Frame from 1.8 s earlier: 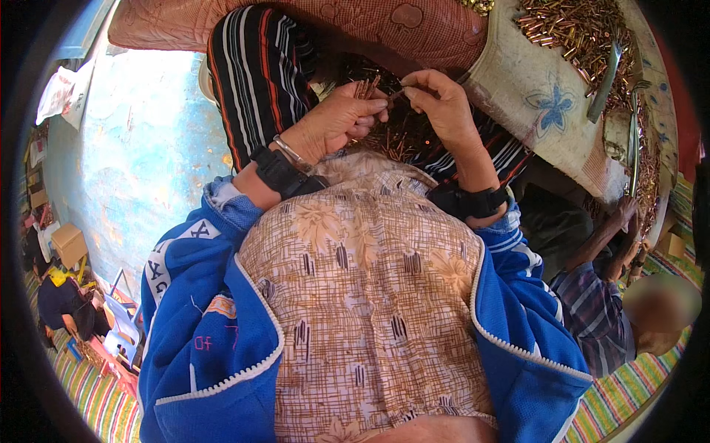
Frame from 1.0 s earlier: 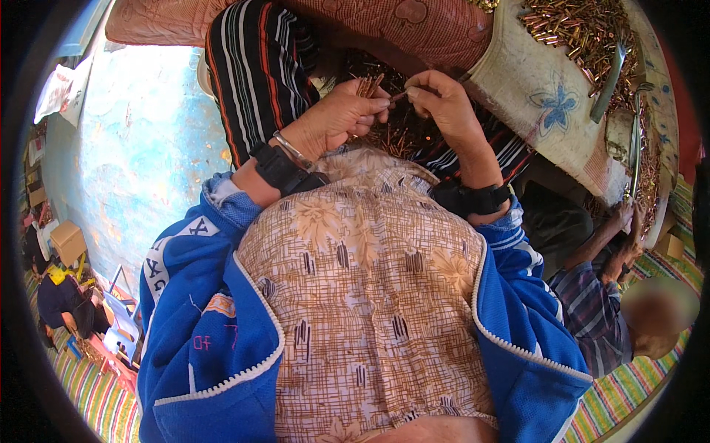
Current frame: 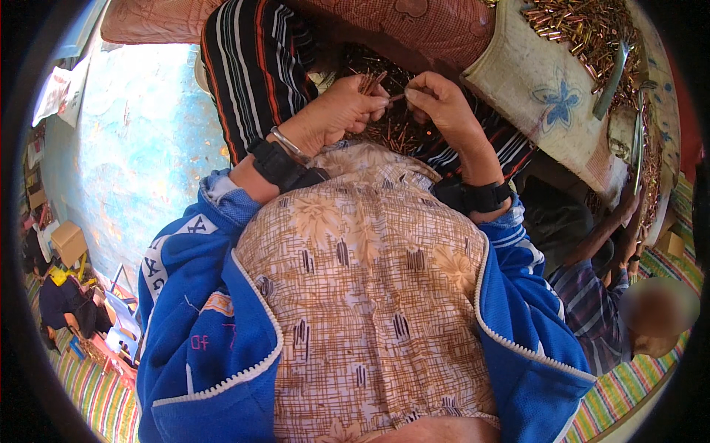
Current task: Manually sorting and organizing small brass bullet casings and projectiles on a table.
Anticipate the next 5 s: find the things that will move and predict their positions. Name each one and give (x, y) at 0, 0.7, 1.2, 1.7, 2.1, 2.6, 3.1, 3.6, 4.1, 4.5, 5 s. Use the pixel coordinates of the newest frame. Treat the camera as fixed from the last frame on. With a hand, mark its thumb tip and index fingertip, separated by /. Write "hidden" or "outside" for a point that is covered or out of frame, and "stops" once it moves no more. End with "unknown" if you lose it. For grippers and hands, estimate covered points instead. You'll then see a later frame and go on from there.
bunch of thin brass pins: (372, 82) (375, 81) (376, 80) (375, 81) (356, 79) (345, 76) (352, 73) (362, 73) (371, 76) (370, 79) (371, 83)
thin brass pin: (396, 97) (399, 96) (399, 95) (399, 95) (378, 88) hidden hidden hidden hidden hidden hidden
thin brass pin: hidden hidden hidden hidden hidden hidden hidden (383, 74) (397, 84) (398, 87) (395, 94)
left hand: (387, 100)/(385, 96) (390, 99)/(388, 95) (391, 99)/(387, 95) (389, 99)/(385, 94) (375, 83)/(380, 85) (361, 83)/(371, 80) (368, 78)/(380, 83) (381, 80)/(382, 80) (392, 88)/(391, 87) (390, 91)/(390, 92) (391, 97)/(388, 97)
right hand: (408, 90)/(410, 96) (407, 84)/(415, 100) (408, 85)/(414, 94) (403, 84)/(413, 91) (454, 13)/(459, 10) outside outside (416, 64)/(414, 63) (410, 79)/(410, 74) (409, 84)/(406, 77) (405, 85)/(407, 90)

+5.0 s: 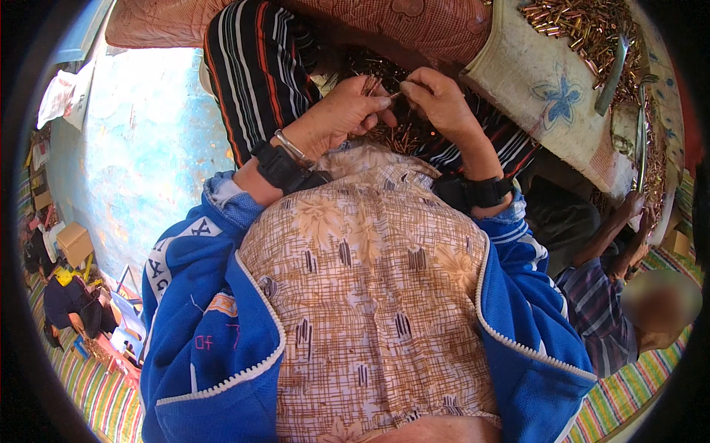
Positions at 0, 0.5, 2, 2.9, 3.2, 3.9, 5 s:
bunch of thin brass pins: (371, 85) (371, 83) (357, 83) (357, 77) (361, 72) (376, 77) (380, 83)
thin brass pin: (395, 95) (392, 94) (381, 86) hidden hidden hidden hidden
thin brass pin: hidden hidden hidden hidden (383, 74) (402, 82) (399, 93)
left hand: (390, 99)/(388, 98) (387, 99)/(385, 97) (376, 89)/(380, 91) (374, 81)/(381, 81) (380, 79)/(385, 81) (398, 90)/(398, 90) (399, 99)/(395, 98)
right hand: (405, 87)/(406, 91) (403, 85)/(409, 98) (447, 15)/(454, 14) outside (417, 60)/(415, 54) (415, 78)/(408, 72) (405, 83)/(412, 90)

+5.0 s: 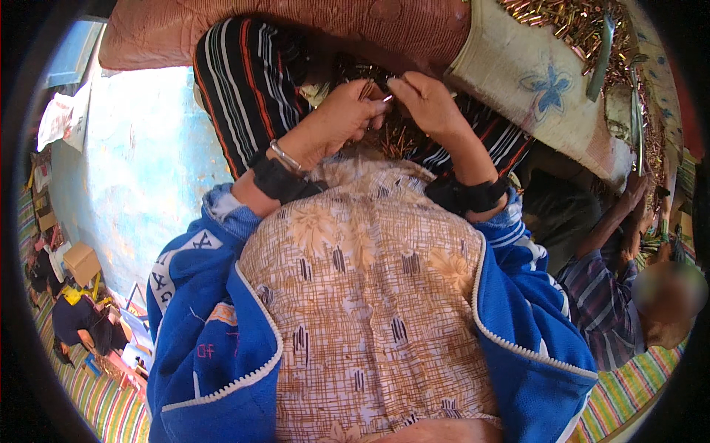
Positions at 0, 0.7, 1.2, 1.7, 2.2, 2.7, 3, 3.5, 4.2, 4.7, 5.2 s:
bunch of thin brass pins: (367, 90) (349, 91) hidden hidden hidden hidden hidden hidden hidden hidden hidden
thin brass pin: (387, 99) (375, 88) (348, 131) (343, 130) hidden hidden hidden hidden hidden hidden hidden
thin brass pin: hidden hidden hidden hidden (371, 71) (384, 76) (390, 76) (385, 77) (377, 52) (390, 56) (411, 55)
left hand: (387, 104)/(384, 104) (375, 95)/(375, 98) (352, 87)/(358, 87) (360, 80)/(371, 84) (373, 77)/(380, 81) (384, 82)/(387, 84) (389, 84)/(393, 86) (384, 81)/(388, 87) (373, 58)/(378, 61) (390, 64)/(393, 69) (406, 60)/(411, 67)
right hand: (393, 88)/(400, 94) (412, 44)/(417, 40) outside outside (402, 52)/(402, 48) (396, 73)/(391, 69) (400, 69)/(392, 68) (435, 37)/(435, 35) outside outside (437, 53)/(432, 49)

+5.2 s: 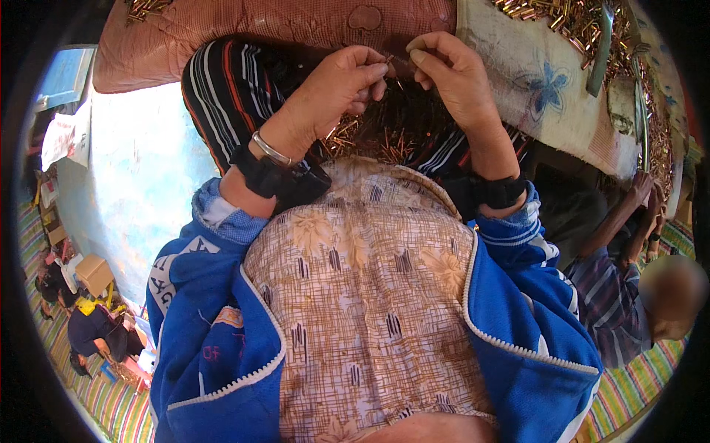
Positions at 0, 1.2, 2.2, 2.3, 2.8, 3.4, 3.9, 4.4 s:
thin brass pin: (388, 60) (435, 100) (405, 93) (405, 96) (401, 102) (383, 115) hidden hidden
left hand: (382, 66)/(389, 72) (432, 106)/(437, 111) (402, 95)/(402, 102) (403, 96)/(400, 104) (401, 107)/(402, 111) (378, 117)/(373, 109) unknown
right hand: (415, 54)/(410, 50) (447, 103)/(446, 93) (414, 87)/(414, 97) (414, 82)/(416, 95) (408, 92)/(413, 101) (418, 84)/(427, 88) (510, 44)/(514, 49) (505, 53)/(507, 59)

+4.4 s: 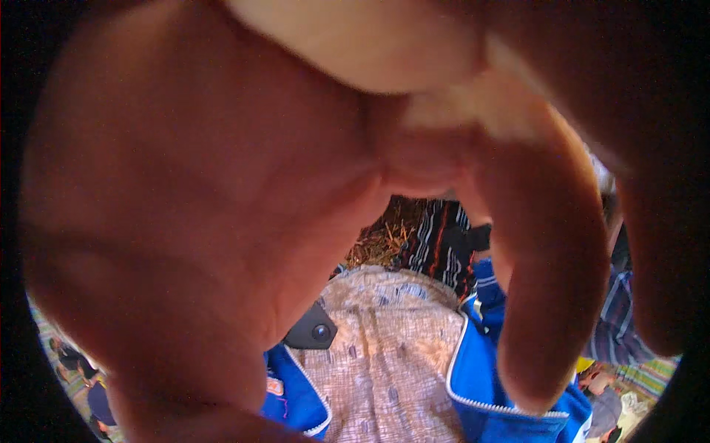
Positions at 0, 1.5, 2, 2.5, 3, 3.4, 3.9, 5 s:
small bunch of brass rods: hidden hidden hidden hidden (381, 107) (363, 94) (359, 93) (363, 104)
left hand: (441, 406)/outside (385, 110)/(388, 103) (376, 109)/(381, 104) (369, 106)/(372, 95) (368, 121)/(370, 110) (363, 101)/(369, 100) (357, 107)/(367, 105) (362, 103)/(374, 109)
right hand: (454, 126)/(458, 130) (461, 95)/(470, 81) (433, 63)/(422, 49) (437, 66)/(429, 57) (390, 113)/(391, 106) (414, 95)/(412, 90) (434, 95)/(430, 86) (381, 90)/(377, 91)

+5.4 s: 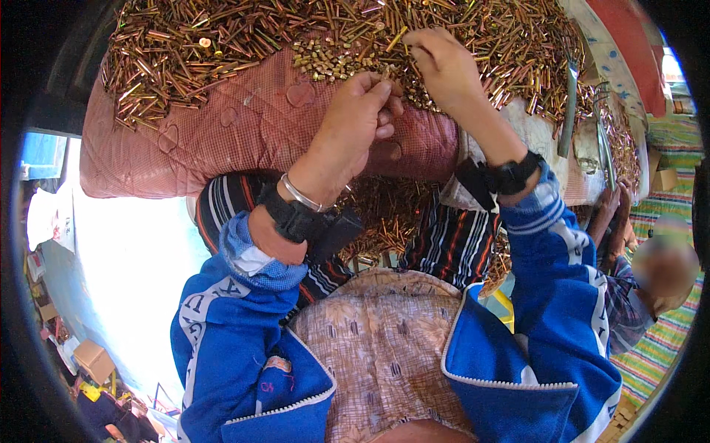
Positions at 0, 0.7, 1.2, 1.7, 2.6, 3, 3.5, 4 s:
small bunch of brass rods: (386, 73) (341, 65) (342, 63) (352, 67) (383, 78) (397, 75) (403, 91) (407, 100)
brass tube casing: hidden hidden hidden hidden (418, 93) (438, 97) (457, 66) (455, 78)
left hand: (393, 82)/(399, 89) (359, 68)/(370, 71) (358, 65)/(366, 69) (374, 73)/(377, 75) (402, 86)/(402, 91) (407, 89)/(405, 90) (416, 104)/(417, 108) (421, 112)/(423, 115)
right hand: (419, 49)/(413, 38) (394, 42)/(388, 32) (419, 25)/(421, 14) (407, 51)/(401, 40) (421, 101)/(419, 95) (425, 100)/(424, 94) (465, 62)/(458, 60) (459, 70)/(455, 67)

